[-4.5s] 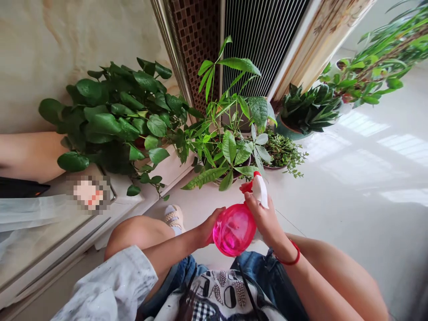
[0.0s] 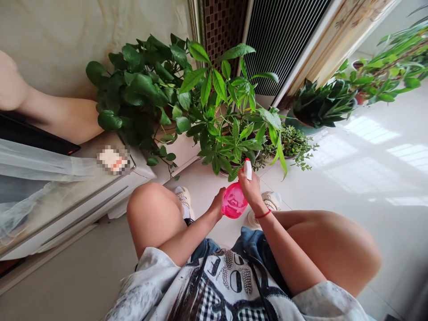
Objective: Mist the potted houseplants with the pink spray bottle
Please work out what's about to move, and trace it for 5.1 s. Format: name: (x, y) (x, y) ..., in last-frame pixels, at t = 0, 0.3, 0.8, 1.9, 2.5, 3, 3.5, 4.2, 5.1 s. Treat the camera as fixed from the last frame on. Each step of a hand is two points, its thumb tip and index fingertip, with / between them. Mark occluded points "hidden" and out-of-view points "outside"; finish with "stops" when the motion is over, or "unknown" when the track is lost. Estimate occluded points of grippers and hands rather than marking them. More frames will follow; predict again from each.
pink spray bottle: (235, 196) (236, 194) (235, 193) (243, 168) (228, 168) (202, 159) (178, 154) (169, 161) (189, 157)
left hand: (226, 187)/(234, 190) (226, 184)/(234, 188) (225, 179)/(233, 185) (239, 166)/(253, 169) (215, 161)/(232, 170) (190, 147)/(201, 155) (165, 141)/(178, 150) (152, 152)/(171, 161) (177, 144)/(191, 158)

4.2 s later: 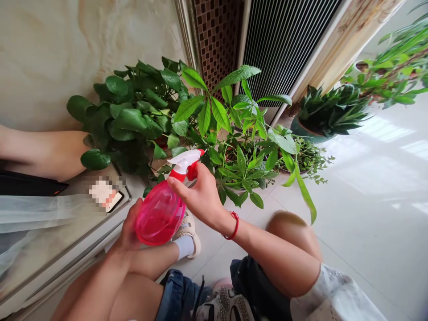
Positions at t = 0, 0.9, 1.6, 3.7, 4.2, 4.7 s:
pink spray bottle: (164, 209) (188, 208) (225, 199) (277, 246) (291, 259) (291, 289)
left hand: (145, 195)/(168, 199) (172, 191)/(191, 200) (203, 185)/(216, 190) (264, 246)/(277, 229) (292, 281)/(289, 256) outside/(302, 285)
right hand: (168, 177)/(185, 177) (197, 170)/(211, 177) (238, 158)/(241, 163) (276, 182)/(272, 195) (293, 195)/(284, 203) (278, 219)/(267, 214)

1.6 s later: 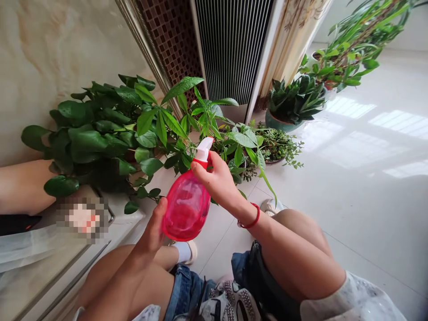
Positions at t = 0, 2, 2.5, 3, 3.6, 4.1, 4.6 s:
pink spray bottle: (188, 202) (228, 236) (242, 245) (245, 271) (239, 264) (239, 258) (233, 267)
left hand: (165, 193)/(187, 194) (208, 239)/(235, 221) (228, 264)/(245, 242) outside/(257, 266) (240, 288)/(249, 265) (239, 275)/(244, 263) (233, 284)/(235, 255)
right hand: (190, 163)/(198, 166) (222, 179)/(228, 190) (240, 188)/(242, 195) (236, 211)/(231, 208) (230, 209)/(231, 213) (235, 208)/(236, 215) (221, 228)/(224, 226)

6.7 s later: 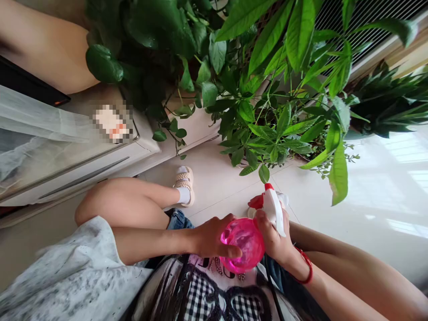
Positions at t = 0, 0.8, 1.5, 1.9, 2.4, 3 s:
pink spray bottle: (245, 240) (289, 230) (345, 226) (367, 226) (381, 250) (344, 229)
left hand: (248, 259)/(244, 229) (297, 238)/(273, 222) (349, 238)/(312, 210) (358, 246)/(335, 211) (356, 286)/(344, 226) (322, 260)/(310, 207)
right hand: (258, 210)/(254, 208) (306, 186)/(298, 191) (377, 172)/(367, 181) (406, 169)/(389, 178) (416, 182)/(390, 192) (380, 168)/(361, 176)

